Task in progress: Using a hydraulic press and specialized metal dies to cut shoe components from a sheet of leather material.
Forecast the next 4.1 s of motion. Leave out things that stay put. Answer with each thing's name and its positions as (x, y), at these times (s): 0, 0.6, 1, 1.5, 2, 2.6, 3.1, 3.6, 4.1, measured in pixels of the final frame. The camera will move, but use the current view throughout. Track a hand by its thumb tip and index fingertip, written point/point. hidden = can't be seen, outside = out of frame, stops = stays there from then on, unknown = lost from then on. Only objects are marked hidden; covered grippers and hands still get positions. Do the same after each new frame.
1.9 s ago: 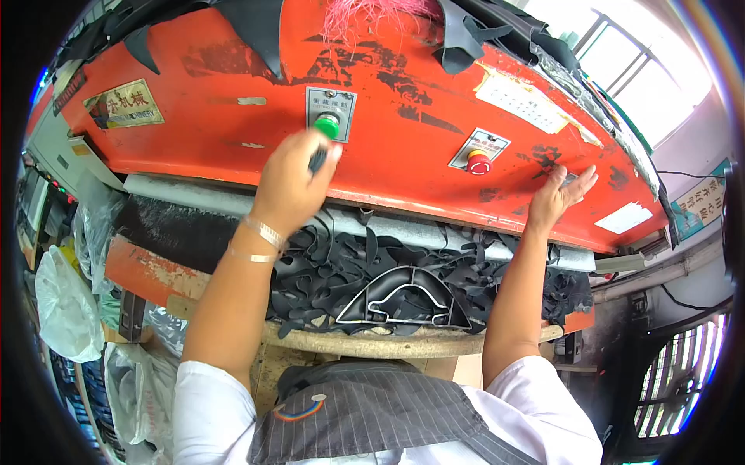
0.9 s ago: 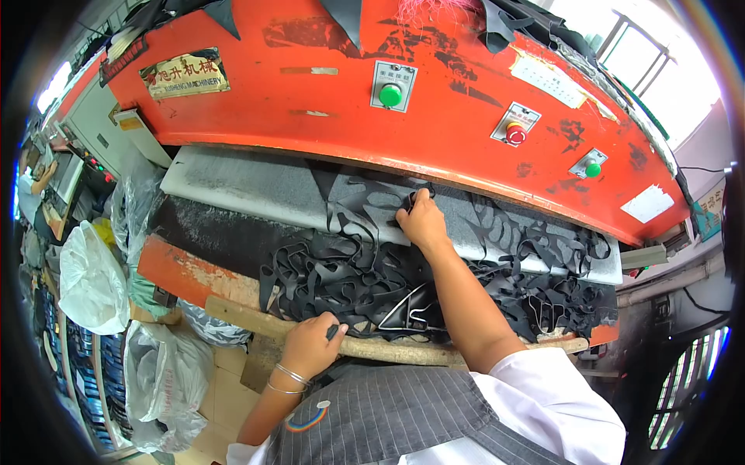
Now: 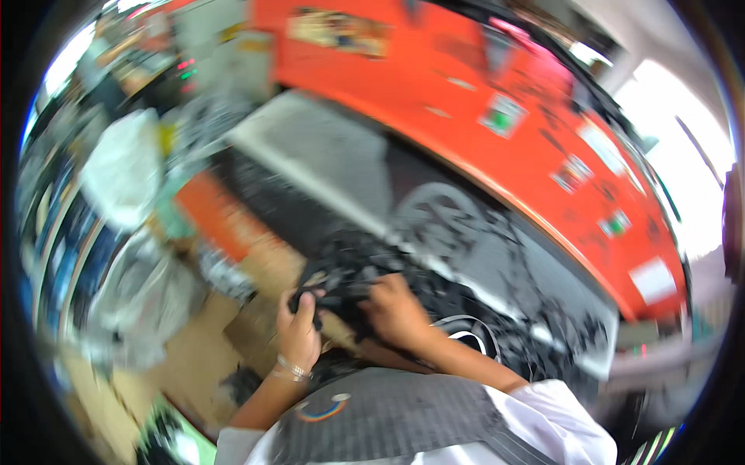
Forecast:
small oval metal die: (363, 291) hidden hidden hidden hidden hidden (402, 260) stops
black leather sheet: (419, 186) (419, 186) (419, 186) (419, 186) (419, 186) (419, 186) (419, 186) (445, 188) (471, 226)
bunch of small black leather cutouts: (305, 296) outside hidden hidden hidden hidden hidden hidden hidden
left hand: (306, 294)/(306, 289) outside (378, 423)/(382, 423) (395, 438)/(405, 443) (375, 384)/(371, 395) (342, 373)/(336, 383) (285, 357)/(286, 367) (228, 304)/(233, 316) (423, 198)/(413, 199)
right hand: (365, 306)/(372, 297) (524, 188)/(524, 177) (529, 178)/(530, 167) (498, 175)/(496, 164) (531, 275)/(532, 270) (496, 332)/(493, 320) (499, 272)/(501, 261) (493, 230)/(494, 219) (488, 321)/(495, 304)

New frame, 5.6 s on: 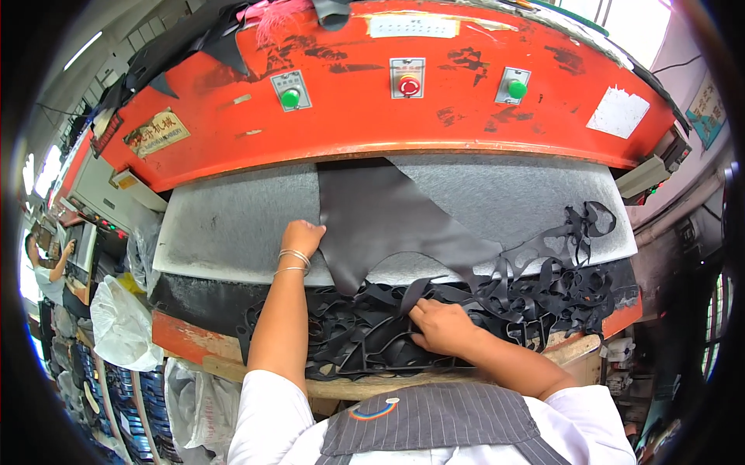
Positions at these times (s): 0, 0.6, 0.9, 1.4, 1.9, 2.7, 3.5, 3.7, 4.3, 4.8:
large curved metal die: (402, 341) (521, 278) (410, 224) (371, 216) (369, 208) (380, 215) (367, 216) (352, 222) hidden hidden
black leather sheet: (378, 221) (385, 211) (366, 211) (388, 219) stops
sliding press table with grey cutting board: (396, 250) (396, 250) (396, 250) (396, 250) (396, 250) (396, 250) (396, 250) (396, 250) (396, 250) (376, 251)
left hand: (325, 226)/(314, 235) (333, 182)/(327, 181) (348, 253)/(347, 235) (344, 285)/(345, 275) (344, 282)/(343, 273) (357, 299)/(353, 300) (349, 300)/(346, 299) (336, 290)/(332, 289) (324, 207)/(312, 218) (363, 361)/(356, 360)
right hand: (417, 338)/(417, 315) (536, 286)/(549, 262) (432, 221)/(451, 210) (384, 213)/(406, 208) (395, 274)/(411, 241) (392, 263)/(409, 230) (382, 263)/(401, 232) (375, 251)/(394, 207) (600, 154)/(627, 152) (432, 373)/(438, 350)

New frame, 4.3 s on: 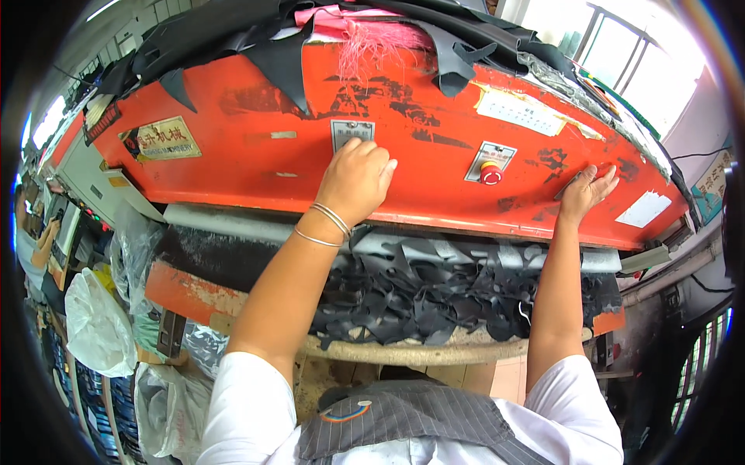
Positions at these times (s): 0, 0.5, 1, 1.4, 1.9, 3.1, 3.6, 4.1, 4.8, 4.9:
large curved metal die: hidden hidden (378, 198) (377, 207) (390, 178) (435, 193) (428, 194) (438, 192) (443, 200) (443, 200)
black leather sheet: (414, 212) (414, 212) (414, 212) (414, 212) (435, 223) (424, 192) stops
sliding press table with grey cutting board: (390, 256) (390, 248) (397, 242) (405, 254) stops
left hand: (393, 163)/(379, 171) (376, 339)/(368, 339) (371, 332)/(357, 333) (373, 271)/(373, 252) (378, 273)/(377, 251) (397, 215)/(397, 204) (378, 220)/(379, 207) (387, 224)/(388, 211) (381, 213)/(378, 205) (373, 192)/(368, 195)
right hand: (592, 168)/(614, 171) (439, 362)/(447, 338) (442, 350)/(444, 330) (370, 196)/(364, 192) (411, 168)/(402, 156) (464, 233)/(473, 208) (458, 246)/(460, 224) (470, 248)/(471, 227) (476, 241)/(490, 210) (518, 221)/(536, 202)

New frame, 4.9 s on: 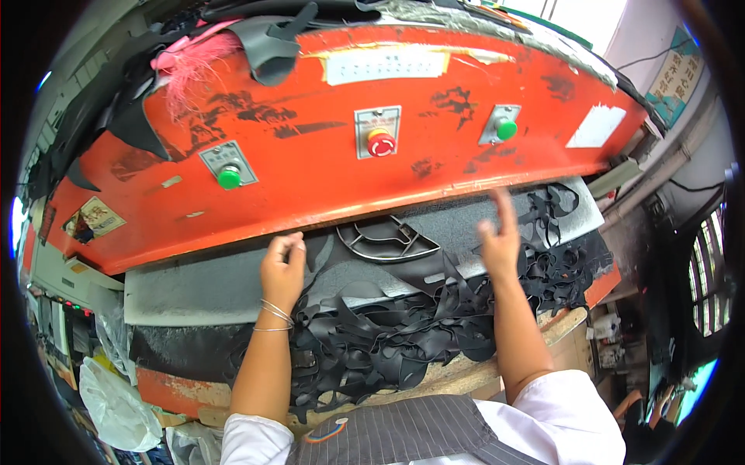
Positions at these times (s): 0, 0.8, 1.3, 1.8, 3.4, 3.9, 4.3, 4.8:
large curved metal die: (384, 241) (384, 241) (384, 241) (387, 228) (411, 245) hidden hidden hidden
black leather sheet: (372, 256) (372, 256) (372, 256) (349, 229) (351, 237) stops
sliding press table with grey cutting board: (372, 279) (370, 272) (363, 265) (370, 268) stops
bunch of curved black leather cutouts: hidden hidden hidden hidden (328, 445) outside hidden hidden
left hand: (301, 242)/(298, 245) (362, 391)/(357, 392) (364, 390)/(357, 384) (378, 275)/(365, 248) outside/(375, 459) outside outside (245, 284)/(247, 279)
right hand: (481, 219)/(498, 188) (408, 396)/(403, 373) (413, 389)/(407, 366) (381, 261)/(388, 232) (525, 248)/(491, 177) unknown

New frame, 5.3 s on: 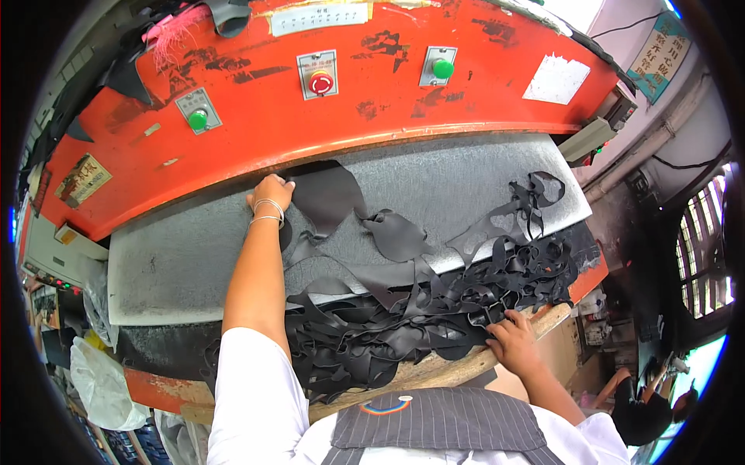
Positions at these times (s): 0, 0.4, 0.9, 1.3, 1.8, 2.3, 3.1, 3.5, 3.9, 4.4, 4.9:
medium boot-shaped metal die: (489, 319) (546, 296) (301, 221) (304, 214) (289, 227) (290, 232) (279, 294) (279, 294) (279, 294) (269, 233) (348, 175)
black leather sheet: (332, 203) (307, 218) (290, 238) (276, 244) (276, 244) (276, 244) (276, 244) (276, 244) (276, 244) (299, 235) (299, 241)
sliding press table with grey cutting board: (361, 256) (361, 256) (361, 256) (361, 256) (361, 256) (361, 256) (361, 256) (336, 269) (326, 271) (283, 285) (283, 285)
left hand: (291, 185)/(278, 182) (288, 229)/(274, 221) (337, 305)/(327, 305) (330, 276)/(319, 267) (339, 282)/(327, 271) (340, 289)/(327, 277) (232, 208)/(229, 225) (354, 393)/(346, 390) (348, 386)/(340, 383) (257, 217)/(248, 214) (272, 249)/(263, 248)
right hand: (487, 343)/(490, 328) (561, 305)/(558, 288) (348, 213)/(339, 212) (347, 223)/(343, 209) (340, 232)/(336, 213) (339, 243)/(336, 218) (513, 119)/(547, 107) (389, 402)/(383, 379) (382, 391)/(373, 375) (301, 268)/(314, 250) (398, 203)/(408, 205)

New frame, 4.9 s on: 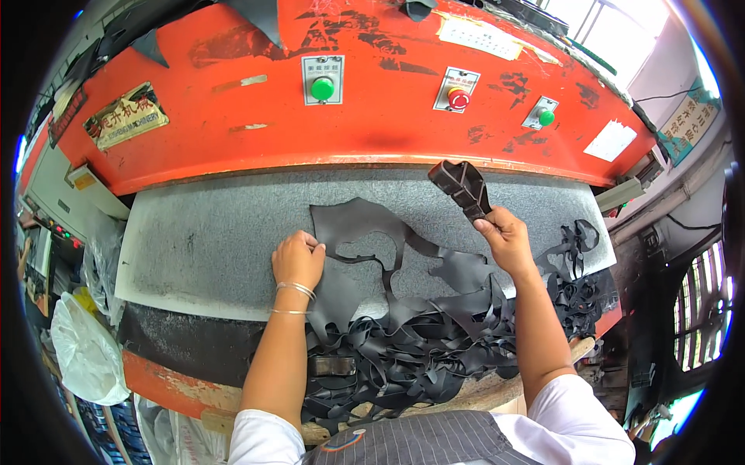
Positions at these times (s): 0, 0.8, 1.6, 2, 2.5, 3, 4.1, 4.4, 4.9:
medium boot-shaped metal die: (461, 188) outside (585, 42) hidden hidden hidden hidden hidden hidden
small oval metal die: (334, 366) (334, 366) (334, 366) (334, 366) (353, 354) (409, 261) (401, 246) (399, 242) (402, 231)
black leather sheet: (367, 244) (368, 237) (315, 245) (332, 240) (332, 240) (332, 240) (332, 240) (332, 240) (341, 255)
sliding press table with grey cutting board: (372, 273) (372, 273) (372, 273) (372, 273) (372, 273) (372, 273) (409, 298) (409, 284) (404, 281)
left hand: (324, 248)/(314, 244) (319, 252)/(305, 235) (266, 217)/(255, 220) (273, 271)/(267, 261) (304, 267)/(297, 245) (299, 272)/(291, 252) (377, 392)/(370, 390) (373, 387)/(365, 387) (431, 297)/(425, 281)
right hand: (472, 224)/(480, 227) (534, 27)/(534, 37) (573, 32)/(593, 42) (416, 324)/(416, 304) (372, 352)/(374, 340) (415, 276)/(421, 264) (412, 401)/(412, 379) (411, 396)/(410, 378) (401, 237)/(405, 225)

